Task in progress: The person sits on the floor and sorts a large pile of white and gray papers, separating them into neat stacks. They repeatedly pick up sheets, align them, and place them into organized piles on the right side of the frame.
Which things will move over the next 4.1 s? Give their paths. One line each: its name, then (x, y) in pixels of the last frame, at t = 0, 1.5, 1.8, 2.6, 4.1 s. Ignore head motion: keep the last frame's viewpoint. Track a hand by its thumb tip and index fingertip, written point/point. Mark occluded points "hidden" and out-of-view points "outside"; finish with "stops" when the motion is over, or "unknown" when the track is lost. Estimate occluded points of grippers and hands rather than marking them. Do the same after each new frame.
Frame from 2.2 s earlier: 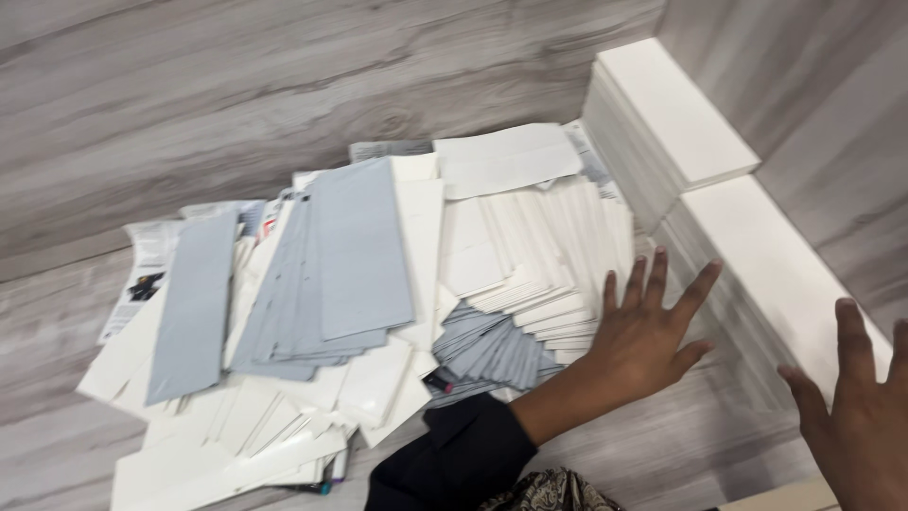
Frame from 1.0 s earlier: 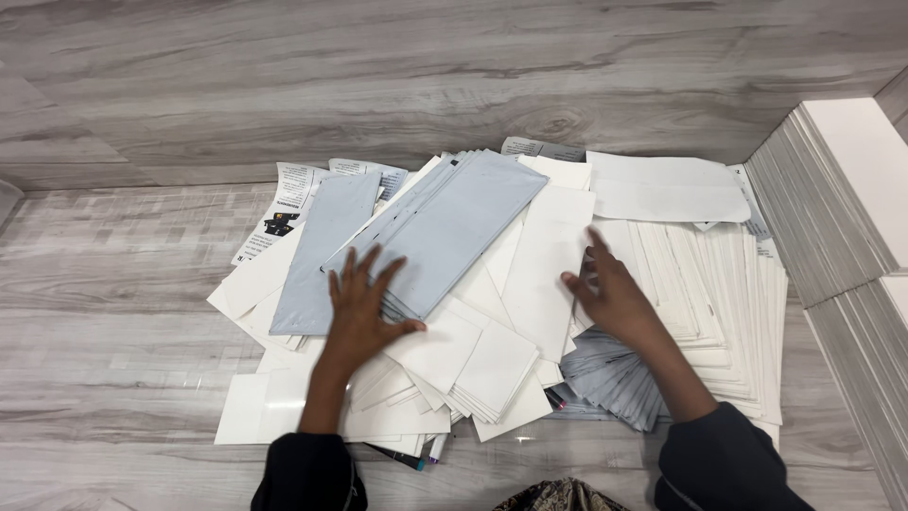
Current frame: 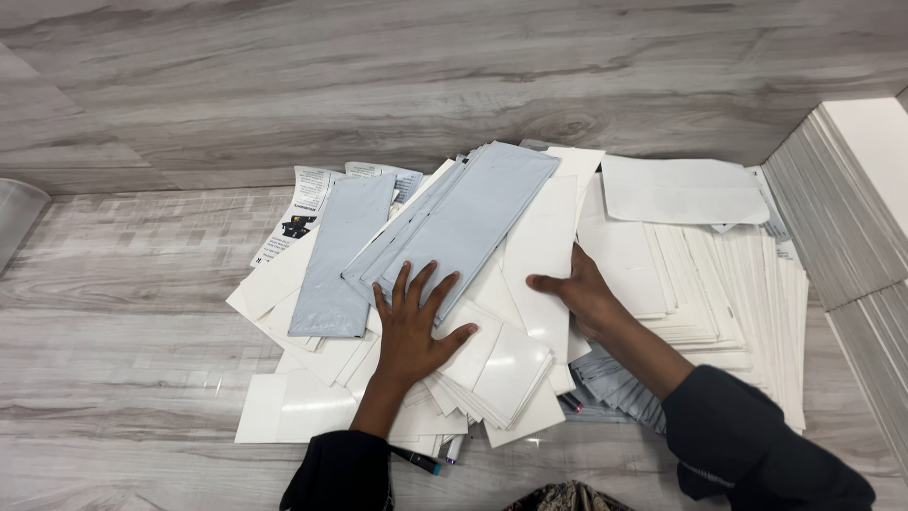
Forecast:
bundle of white paper sheets: (542, 263) (751, 389) (789, 364) (653, 168) (763, 197)
thick stack of gray sheets: (465, 230) (523, 243) (513, 235) stops
left hand: (479, 331)/(456, 277) (564, 293)/(561, 278) (699, 344)/(663, 313) (653, 197)/(552, 113) (740, 226)/(675, 193)
right hand: (527, 282)/(542, 244) (828, 421)/(835, 382) (845, 415)/(842, 376) (628, 237)/(652, 183) (651, 273)/(776, 235)

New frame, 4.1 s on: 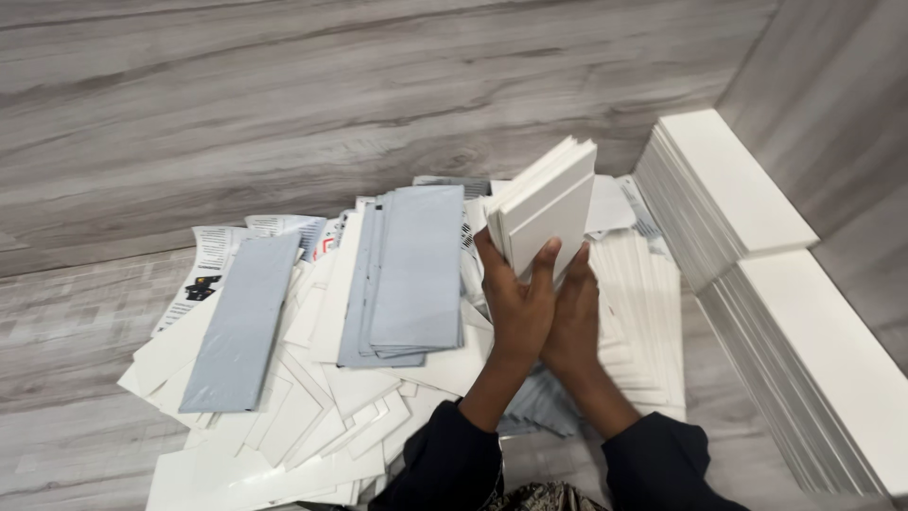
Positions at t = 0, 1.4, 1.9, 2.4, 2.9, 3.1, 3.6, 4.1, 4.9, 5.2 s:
bundle of white paper sheets: (546, 220) (804, 198) (766, 161) (754, 174) (629, 167) stops
thick stack of gray sheets: (416, 270) (416, 270) (416, 270) (416, 270) (416, 270) (412, 277) (441, 266) (445, 278) (507, 262) (507, 262)
thin bunch of gray sheets: hidden hidden hidden hidden hidden hidden (379, 295) (398, 306) (440, 309) (444, 309)
left hand: (554, 244)/(508, 222) (775, 241)/(722, 201) (751, 181)/(698, 167) (683, 194)/(674, 187) (415, 314)/(396, 283) (381, 335)/(353, 308) (431, 353)/(400, 311) (429, 346)/(412, 317) (437, 372)/(421, 320) (441, 376)/(424, 318)
right hand: (515, 294)/(593, 248) (745, 283)/(852, 220) (715, 234)/(816, 183) (697, 218)/(758, 208) (541, 286)/(557, 252) (459, 329)/(471, 289) (455, 282)/(467, 277) (461, 290)/(470, 283) (457, 319)/(474, 272) (454, 325)/(472, 271)

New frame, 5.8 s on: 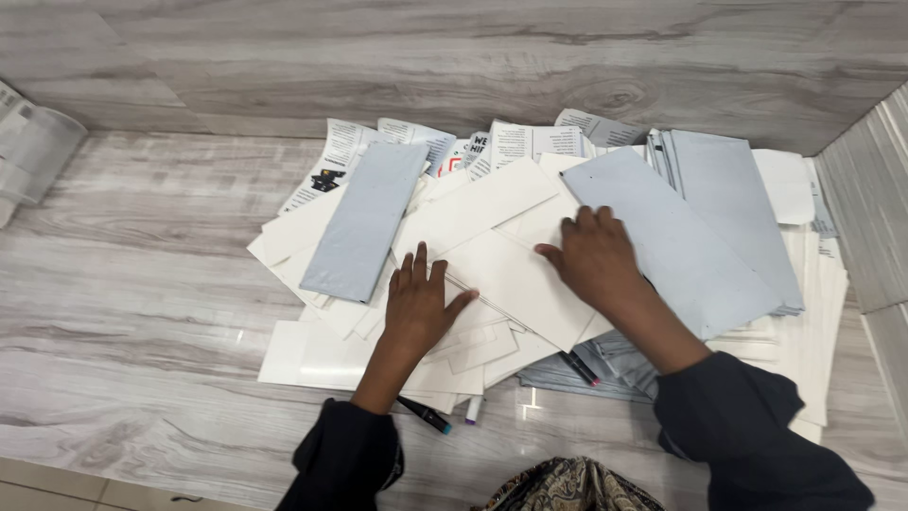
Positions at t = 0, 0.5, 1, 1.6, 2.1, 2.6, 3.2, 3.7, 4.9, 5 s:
thin bunch of gray sheets: (670, 241) (677, 244) (677, 244) (677, 244) (673, 240) (687, 236) (736, 229) stops
bundle of white paper sheets: (504, 255) (506, 266) (488, 283) (546, 245) (550, 239) (563, 232) (577, 255) (478, 287) (555, 146) (559, 128)
left hand: (470, 291)/(437, 259) (470, 269)/(422, 242) (503, 322)/(456, 295) (545, 249)/(503, 229) (550, 237)/(506, 211) (561, 216)/(521, 210) (455, 267)/(425, 238) (469, 265)/(427, 235) (545, 203)/(479, 140) (562, 192)/(502, 137)
right hand: (541, 256)/(571, 239) (501, 322)/(540, 254) (520, 291)/(511, 277) (567, 264)/(582, 245) (575, 240)/(588, 224) (574, 225)/(585, 222) (591, 232)/(604, 204) (474, 250)/(493, 226) (556, 182)/(577, 121) (564, 176)/(596, 107)

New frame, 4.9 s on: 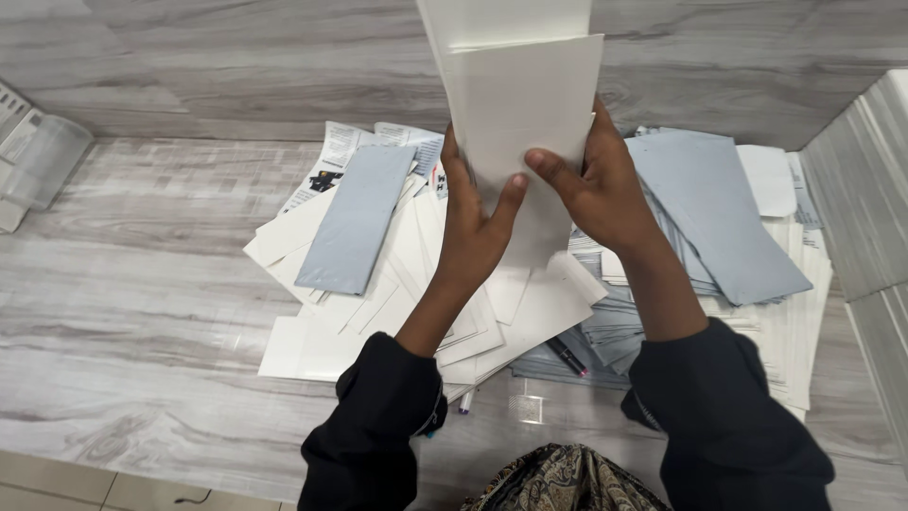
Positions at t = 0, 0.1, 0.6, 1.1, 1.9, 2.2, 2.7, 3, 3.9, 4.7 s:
narrow bunch of gray sheets: (357, 219) (357, 219) (357, 219) (357, 219) (357, 219) (357, 219) (359, 209) (355, 211) (693, 158) (693, 158)
bundle of white paper sheets: (518, 121) (520, 105) (538, 160) (701, 131) outside outside outside stops
bundle of white paper sheets: hidden hidden hidden hidden hidden hidden (287, 235) (287, 235) (353, 206) (359, 199)
left hand: (520, 182)/(460, 125) (537, 172)/(481, 122) (533, 186)/(503, 147) (736, 180)/(673, 133) (821, 245)/(793, 201) (745, 241)/(737, 200) (394, 241)/(353, 201) (370, 247)/(337, 214) (362, 250)/(333, 189) (363, 231)/(353, 170)
right hand: (529, 161)/(550, 106) (537, 155)/(567, 92) (525, 242)/(572, 175) (692, 270)/(838, 207) outside outside (624, 221)/(652, 154) (484, 263)/(490, 218) (603, 200)/(607, 197) (420, 260)/(418, 240)

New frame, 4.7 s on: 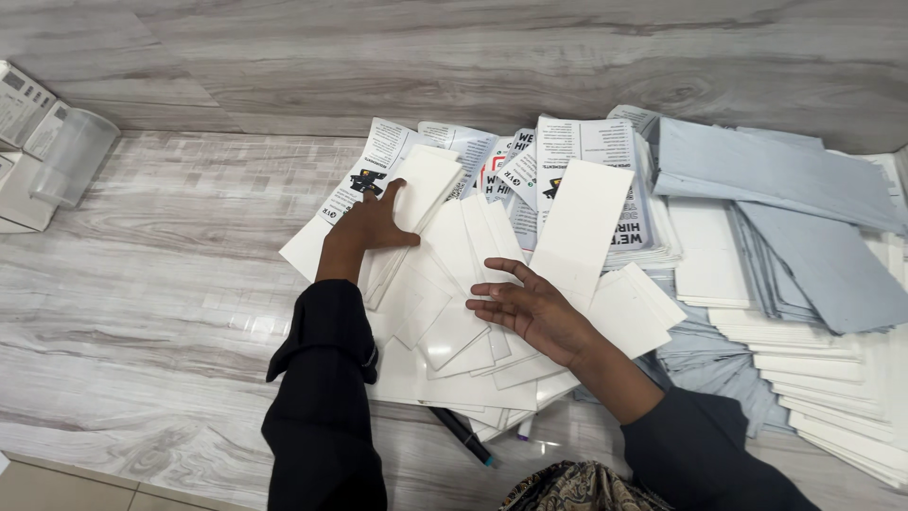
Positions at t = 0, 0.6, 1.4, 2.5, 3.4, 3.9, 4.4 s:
bundle of white paper sheets: (409, 213) (482, 164) (553, 260) outside outside outside hidden
bundle of white paper sheets: (475, 277) (475, 277) (475, 277) (475, 277) (475, 277) (475, 277) (461, 291)
left hand: (416, 248)/(402, 181) (489, 219)/(461, 123) (577, 356)/(537, 197) outside outside (881, 220)/(874, 189) (376, 288)/(338, 266)
right hand: (497, 290)/(487, 264) (529, 287)/(520, 250) (543, 364)/(553, 232) outside outside outside unknown

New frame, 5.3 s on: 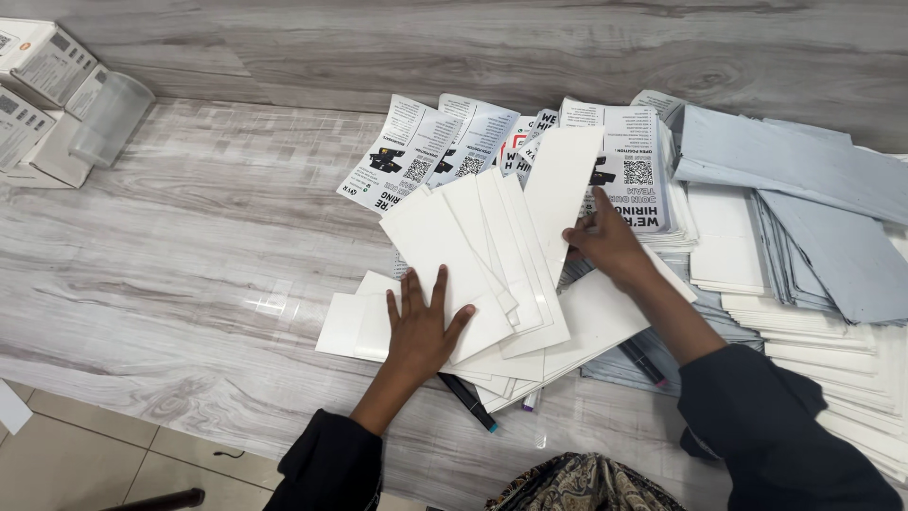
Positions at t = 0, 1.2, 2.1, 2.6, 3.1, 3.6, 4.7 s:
bundle of white paper sheets: (475, 263) (525, 226) (522, 183) outside outside outside hidden
few glossy white sheets: (376, 329) (376, 329) (376, 329) (376, 329) (376, 329) (376, 329) (436, 353)
left hand: (472, 310)/(438, 267) (548, 281)/(491, 224) (588, 247)/(517, 203) outside outside outside (411, 293)/(369, 273)
right hand: (565, 234)/(590, 188) (558, 285)/(579, 232) (589, 325)/(688, 259) outside outside outside (558, 371)/(529, 343)

